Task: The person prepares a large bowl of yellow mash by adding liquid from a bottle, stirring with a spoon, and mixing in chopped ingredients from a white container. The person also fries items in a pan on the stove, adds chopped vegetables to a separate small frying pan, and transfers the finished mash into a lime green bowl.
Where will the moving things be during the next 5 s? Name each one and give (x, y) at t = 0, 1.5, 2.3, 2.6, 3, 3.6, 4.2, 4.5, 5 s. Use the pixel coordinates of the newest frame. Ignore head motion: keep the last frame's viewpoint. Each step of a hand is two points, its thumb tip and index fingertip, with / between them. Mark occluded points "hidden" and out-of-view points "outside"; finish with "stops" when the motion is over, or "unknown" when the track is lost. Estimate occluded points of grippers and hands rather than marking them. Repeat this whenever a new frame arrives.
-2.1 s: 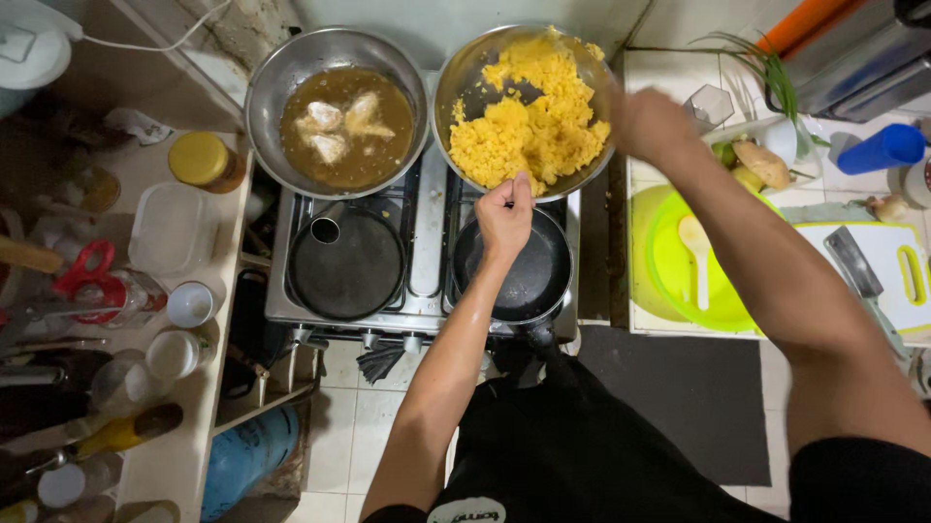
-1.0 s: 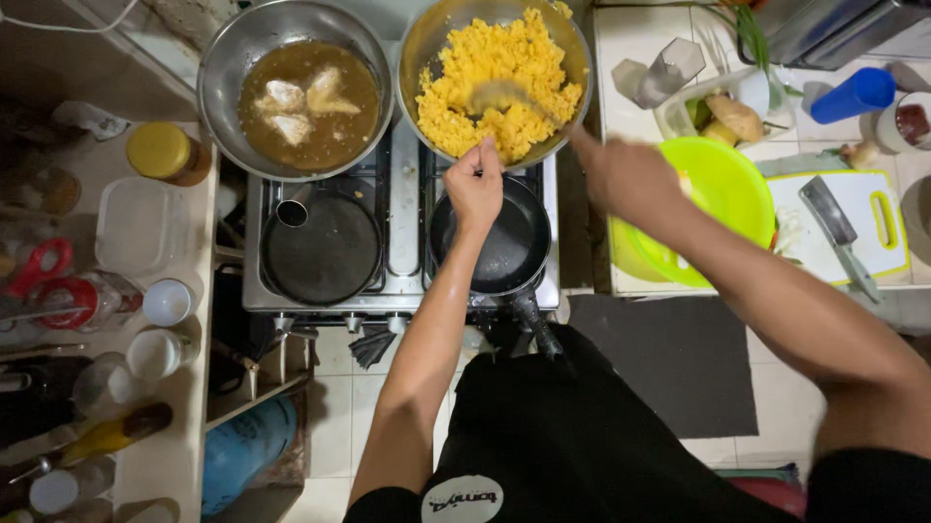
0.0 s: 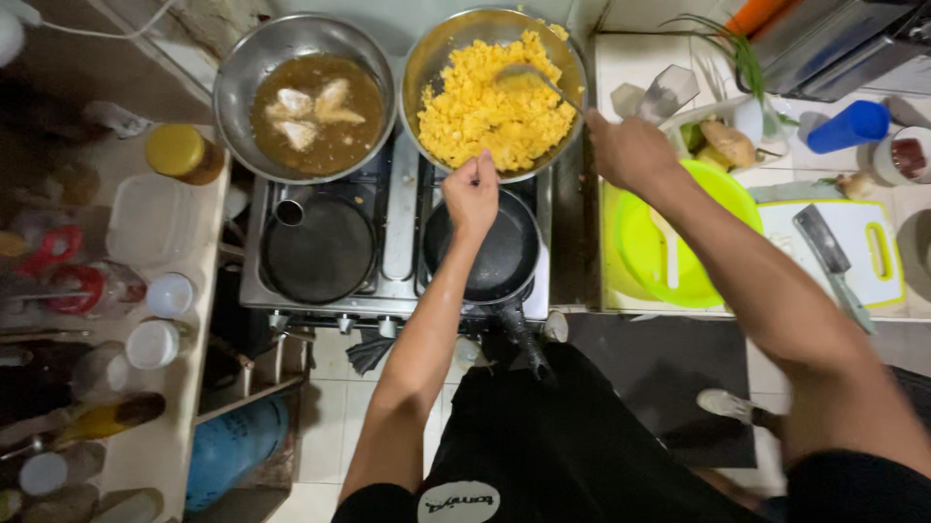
metal ladle with pale green handle: (556, 90) (513, 142) stops
small black frying pan: (487, 248) (490, 322) outside outside outside outside outside outside outside
yellow rice mash: (495, 105) (476, 140) stops
left hand: (485, 150)/(492, 174) (568, 404)/(565, 411) outside outside outside outside outside outside outside
right hand: (591, 158)/(589, 141) (800, 318)/(794, 302) outside outside outside outside outside outside outside

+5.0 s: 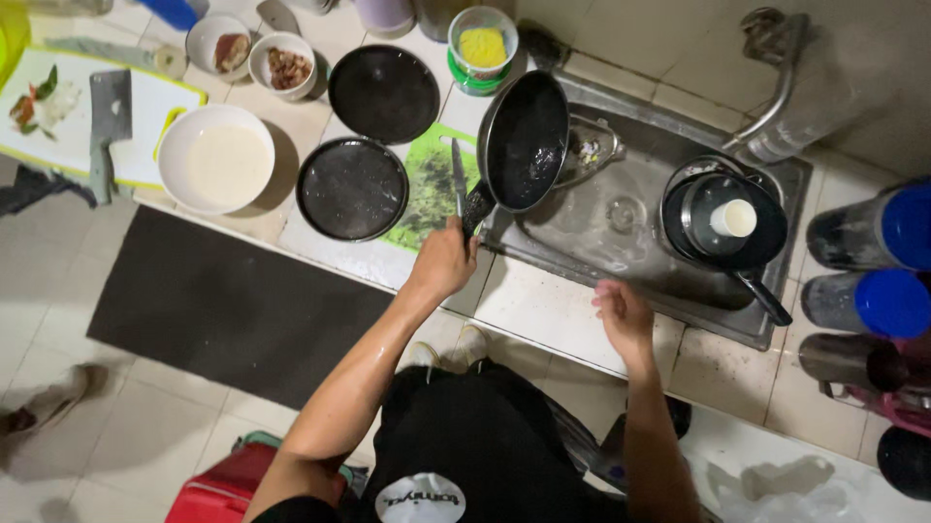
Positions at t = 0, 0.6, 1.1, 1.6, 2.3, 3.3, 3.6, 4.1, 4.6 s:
small black frying pan: (525, 141) (331, 111) outside outside outside outside outside outside outside
small white bowl: (284, 65) (284, 65) (280, 80) (122, 33) outside outside outside outside (202, 103)
chopped brown meat pieces: (287, 68) (287, 68) (295, 82) (158, 41) outside outside outside outside outside
left hand: (473, 237)/(458, 231) (294, 259)/(308, 262) outside outside outside outside outside outside outside
right hand: (605, 295)/(603, 287) (467, 216)/(466, 211) (294, 90)/(301, 105) (140, 40)/(138, 23) outside outside outside outside (200, 108)/(235, 116)

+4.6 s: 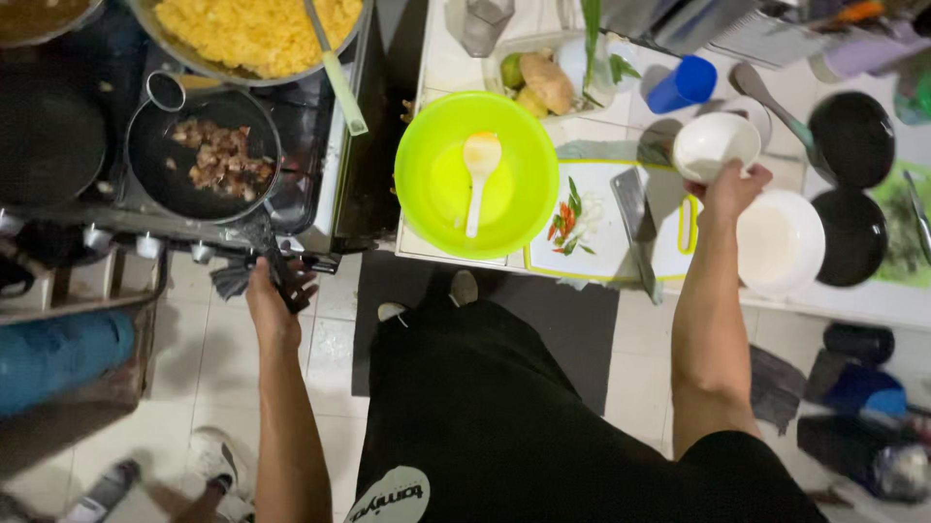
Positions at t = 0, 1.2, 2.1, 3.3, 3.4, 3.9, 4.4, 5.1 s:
metal ladle with pale green handle: (327, 58) (327, 58) (327, 58) (208, 27) (209, 59) (226, 41) (196, 34) (284, 18)
small black frying pan: (204, 154) (152, 192) stops
small white bowl: (716, 148) (715, 183) (659, 158) stops
chopped brown meat pieces: (221, 157) (155, 190) stops
yellow rice mash: (259, 32) (259, 32) (259, 32) (167, 9) (159, 4) (169, 6) (192, 21) (227, 16)
left hand: (255, 264)/(279, 259) (355, 237)/(338, 226) (131, 286)/(117, 274) (82, 66)/(107, 96) (84, 65)/(108, 97) (76, 62)/(102, 93) (88, 70)/(108, 104) (140, 76)/(154, 83)
right hand: (740, 155)/(757, 157) (737, 199)/(728, 199) (636, 138)/(653, 109) (250, 91)/(238, 53) (250, 92)/(233, 58) (261, 57)/(255, 46) (236, 57)/(216, 28) (316, 83)/(298, 36)

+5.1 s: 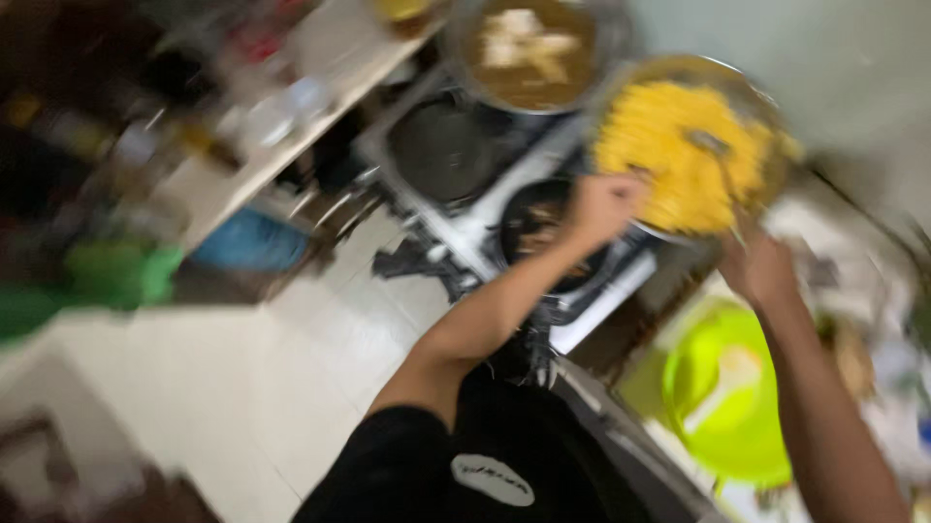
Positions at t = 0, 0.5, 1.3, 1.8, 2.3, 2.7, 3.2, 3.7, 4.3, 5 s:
metal ladle with pale green handle: (726, 182) (691, 190) (637, 203) stops
small black frying pan: (553, 237) (553, 237) (553, 237) (553, 237) (553, 237) (553, 237) (553, 237) (553, 237) (465, 247) (485, 240)
chopped brown meat pieces: (544, 235) (544, 235) (544, 235) (544, 235) (544, 235) (544, 235) (544, 235) (544, 235) (471, 251) (490, 247)
yellow rice mash: (681, 157) (590, 149) stops
left hand: (640, 187)/(636, 192) (713, 369)/(743, 335) outside outside outside outside outside outside/(503, 508) (471, 354)/(454, 341) (473, 346)/(469, 329)
right hand: (725, 242)/(737, 204) (748, 363)/(741, 329) outside outside outside outside outside outside/(562, 506) (618, 310)/(659, 286) (671, 299)/(714, 276)

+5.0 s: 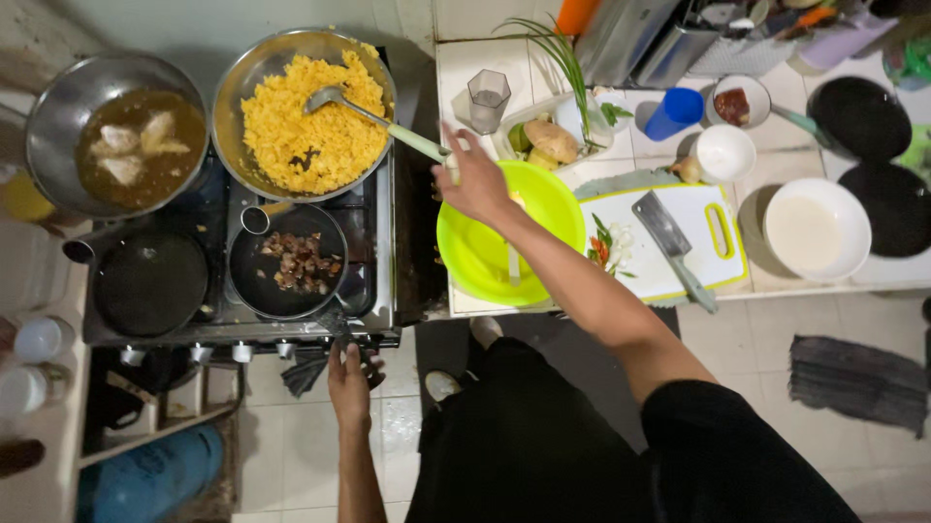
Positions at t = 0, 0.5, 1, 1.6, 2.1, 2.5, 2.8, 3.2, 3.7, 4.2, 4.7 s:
small black frying pan: (288, 261) (282, 242) stops
chopped brown meat pieces: (298, 263) (290, 244) stops
metal tongs: hidden hidden outside (468, 276) (161, 139) (128, 125) (117, 117) (129, 86) (92, 147) (116, 100) (95, 109)
battered chicken wing: (161, 135) (161, 135) (161, 135) (161, 135) (161, 135) (103, 125) (86, 128) (85, 129) (14, 133) stops
battered chicken piece: (116, 141) (116, 141) (116, 141) (116, 141) (116, 141) (116, 141) (116, 141) (116, 141) (116, 141) (116, 141) (67, 132)
left hand: (354, 349)/(345, 341) (494, 282)/(493, 266) (795, 108)/(790, 78) (448, 253)/(465, 242) (261, 324)/(267, 306) (86, 308)/(96, 293) (32, 296)/(42, 282) (19, 270)/(2, 251) (62, 250)/(16, 218) stops
right hand: (443, 172)/(448, 127) outside outside (537, 286)/(506, 236) (220, 153)/(216, 120) (165, 134)/(176, 130) (159, 117)/(177, 109) (147, 88)/(167, 76) (118, 154)/(113, 130) (129, 97)/(170, 97) (121, 110)/(129, 101)

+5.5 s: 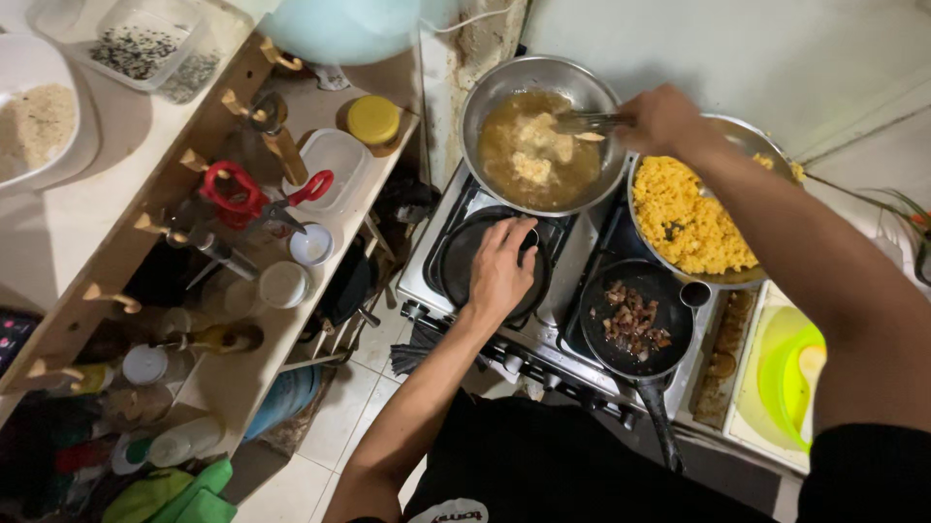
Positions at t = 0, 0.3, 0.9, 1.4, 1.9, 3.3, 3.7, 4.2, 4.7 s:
metal ladle with pale green handle: (724, 201) (724, 201) (724, 201) (724, 201) hidden (738, 204) (714, 208) (709, 209) (700, 206)
metal tongs: (596, 121) (599, 124) (585, 96) outside outside outside outside hidden hidden
yellow rice mash: (689, 218) (689, 218) (689, 218) (689, 218) (689, 218) (704, 205) (679, 205) (679, 221) (679, 206)
left hand: (531, 251)/(532, 220) (533, 249)/(531, 221) (535, 255)/(535, 226) (564, 274)/(563, 249) (769, 429)/(778, 418) (698, 241)/(685, 263) (697, 244)/(688, 266) stops
right hand: (623, 131)/(621, 122) (618, 135)/(625, 130) (560, 150)/(583, 125) (832, 333)/(874, 317) outside (850, 259)/(841, 235) (807, 254)/(803, 236) (789, 254)/(777, 232) (773, 254)/(771, 249)

